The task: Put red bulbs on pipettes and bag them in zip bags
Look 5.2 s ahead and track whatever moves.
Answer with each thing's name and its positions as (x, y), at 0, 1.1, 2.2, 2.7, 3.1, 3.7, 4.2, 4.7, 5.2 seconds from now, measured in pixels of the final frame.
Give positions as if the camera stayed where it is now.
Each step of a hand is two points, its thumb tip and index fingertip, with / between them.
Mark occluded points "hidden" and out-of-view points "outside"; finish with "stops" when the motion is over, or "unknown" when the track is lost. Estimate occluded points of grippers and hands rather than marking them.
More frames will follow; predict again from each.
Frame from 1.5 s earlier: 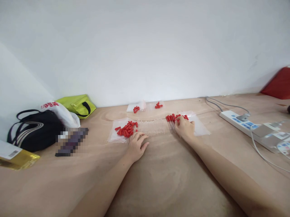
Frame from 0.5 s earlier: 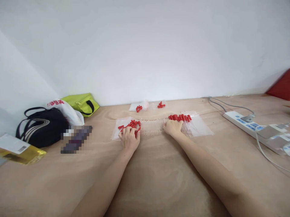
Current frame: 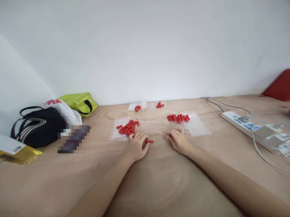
red rubber bulb: (150, 142) (153, 145) (161, 123) (166, 119) (164, 119) stops
clear glass pipette: (167, 136) (160, 144) (166, 129) (166, 128) stops
red rubber bulb: hidden hidden hidden (134, 133) (148, 142) (150, 140) (151, 143) stops
clear glass pipette: hidden hidden hidden hidden hidden (162, 138) (160, 142) stops
left hand: (149, 143)/(150, 140) (154, 144)/(154, 148) (143, 136)/(141, 129) (135, 135)/(133, 135) (147, 142)/(147, 142) (151, 141)/(152, 140) (152, 142)/(153, 144) (155, 146)/(154, 147) (154, 145)/(154, 146)
right hand: (168, 137)/(167, 136) (164, 142)/(159, 143) (167, 131)/(165, 130) (169, 123)/(168, 124) (166, 123)/(167, 125) (167, 141)/(163, 140) (166, 142)/(159, 142) (164, 145)/(160, 146) (160, 145)/(158, 147)

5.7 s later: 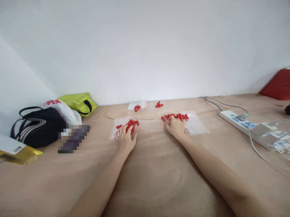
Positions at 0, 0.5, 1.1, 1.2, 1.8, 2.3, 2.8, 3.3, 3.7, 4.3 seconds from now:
red rubber bulb: hidden hidden (127, 128) (128, 128) (151, 140) (152, 139) (152, 140) (153, 144) (153, 146) (152, 137)
clear glass pipette: hidden hidden hidden hidden (164, 137) (162, 138) (161, 139) (161, 141) (160, 144) (162, 138)
left hand: (135, 133)/(133, 127) (132, 132)/(131, 128) (132, 131)/(133, 131) (133, 131)/(134, 131) (149, 139)/(152, 140) (151, 140)/(153, 136) (153, 140)/(154, 140) (154, 144)/(155, 145) (155, 146)/(155, 146) (151, 140)/(149, 133)
right hand: (168, 120)/(170, 121) (163, 123)/(164, 124) (163, 123)/(164, 126) (163, 123)/(165, 125) (170, 138)/(165, 137) (166, 140)/(163, 141) (165, 141)/(161, 141) (167, 141)/(162, 142) (163, 143)/(161, 145) (163, 138)/(164, 141)

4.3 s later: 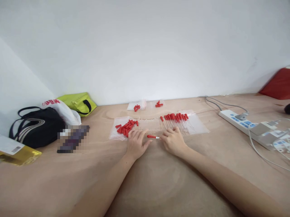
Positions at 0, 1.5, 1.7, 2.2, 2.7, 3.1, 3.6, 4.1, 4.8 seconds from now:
red rubber bulb: hidden (147, 138) (149, 139) (151, 140) (152, 144) (150, 145) (149, 142) (166, 117) hidden
clear glass pipette: hidden (167, 126) (164, 136) (160, 140) (160, 142) (159, 144) (158, 142) (170, 123) hidden
left hand: (151, 139)/(149, 132) (148, 139)/(148, 139) (150, 139)/(151, 136) (152, 141)/(154, 141) (154, 144)/(154, 146) (155, 145)/(154, 147) (152, 142)/(152, 143) (148, 140)/(146, 140) (137, 123)/(136, 121)
right hand: (162, 138)/(164, 141) (169, 128)/(167, 129) (173, 139)/(165, 135) (167, 142)/(160, 139) (167, 141)/(162, 141) (164, 143)/(161, 145) (160, 143)/(159, 144) (170, 121)/(170, 120) (160, 123)/(162, 125)

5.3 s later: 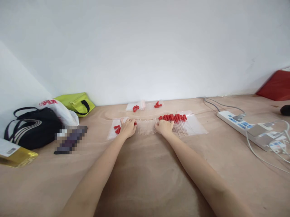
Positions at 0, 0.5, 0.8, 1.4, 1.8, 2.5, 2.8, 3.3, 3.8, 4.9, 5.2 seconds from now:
red rubber bulb: (135, 124) (138, 127) (148, 143) (150, 141) (151, 145) (150, 145) (150, 145) (151, 147) (149, 146) hidden hidden
clear glass pipette: hidden (166, 131) (162, 138) (159, 141) (158, 143) (158, 144) (159, 144) (159, 145) (158, 145) hidden hidden
left hand: (135, 125)/(137, 126) (140, 128)/(141, 127) (151, 144)/(152, 144) (151, 141)/(152, 142) (153, 145)/(154, 147) (153, 145)/(153, 147) (153, 146)/(151, 146) (153, 147)/(150, 149) (153, 148)/(151, 141) (150, 146)/(150, 143) (135, 129)/(134, 128)
right hand: (158, 124)/(160, 126) (168, 134)/(166, 133) (166, 139)/(162, 139) (163, 142)/(160, 142) (164, 141)/(157, 142) (158, 144)/(156, 146) (159, 144)/(158, 145) (160, 145)/(159, 147) (160, 145)/(158, 145) (159, 124)/(161, 126) (159, 124)/(160, 126)

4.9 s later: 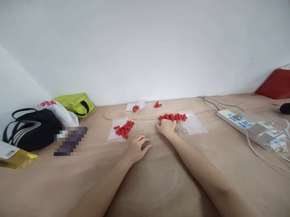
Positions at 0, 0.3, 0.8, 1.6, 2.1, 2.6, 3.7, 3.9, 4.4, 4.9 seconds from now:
red rubber bulb: hidden hidden (129, 122) (148, 140) (150, 144) (149, 147) (163, 118) (162, 118) hidden hidden
clear glass pipette: hidden hidden (166, 130) (157, 139) (158, 142) (157, 145) (166, 124) (165, 124) hidden hidden
red rubber bulb: hidden hidden hidden hidden hidden hidden hidden hidden (124, 135) (136, 134)
left hand: (150, 146)/(150, 143) (135, 129)/(134, 128) (132, 122)/(129, 119) (147, 140)/(151, 139) (151, 144)/(153, 145) (153, 148)/(153, 147) (147, 143)/(146, 144) (147, 144)/(146, 144) (129, 133)/(124, 135) (136, 136)/(134, 137)
right hand: (159, 124)/(162, 126) (159, 124)/(160, 126) (167, 132)/(169, 133) (163, 141)/(157, 139) (162, 141)/(156, 142) (160, 145)/(158, 147) (165, 121)/(166, 121) (165, 122)/(167, 122) (155, 125)/(158, 127) (156, 124)/(157, 125)

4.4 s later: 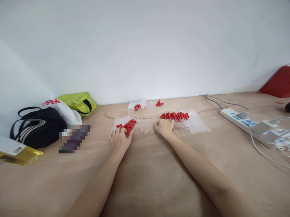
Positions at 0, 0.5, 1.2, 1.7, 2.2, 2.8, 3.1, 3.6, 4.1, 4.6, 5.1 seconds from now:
red rubber bulb: (127, 133) (138, 132) (151, 138) (154, 142) (153, 144) (152, 145) (153, 146) (158, 122) (160, 117) stops
clear glass pipette: hidden (156, 121) (161, 139) (162, 141) (161, 142) (160, 144) (161, 144) (163, 128) (163, 127) stops
red rubber bulb: hidden hidden hidden hidden hidden hidden hidden hidden (125, 132) (133, 132) (150, 139)
left hand: (132, 131)/(126, 133) (139, 134)/(136, 135) (152, 139)/(153, 139) (155, 142)/(157, 143) (155, 144)/(156, 146) (155, 146)/(155, 147) (156, 145)/(156, 146) (142, 134)/(139, 126) (130, 132)/(126, 132) (134, 133)/(134, 128) (151, 140)/(151, 140)
right hand: (157, 123)/(160, 126) (158, 122)/(159, 124) (165, 141)/(163, 141) (165, 141)/(161, 142) (164, 141)/(161, 142) (162, 144)/(161, 146) (160, 143)/(159, 147) (163, 129)/(162, 128) (161, 122)/(161, 123) (158, 123)/(158, 125) (167, 138)/(161, 135)

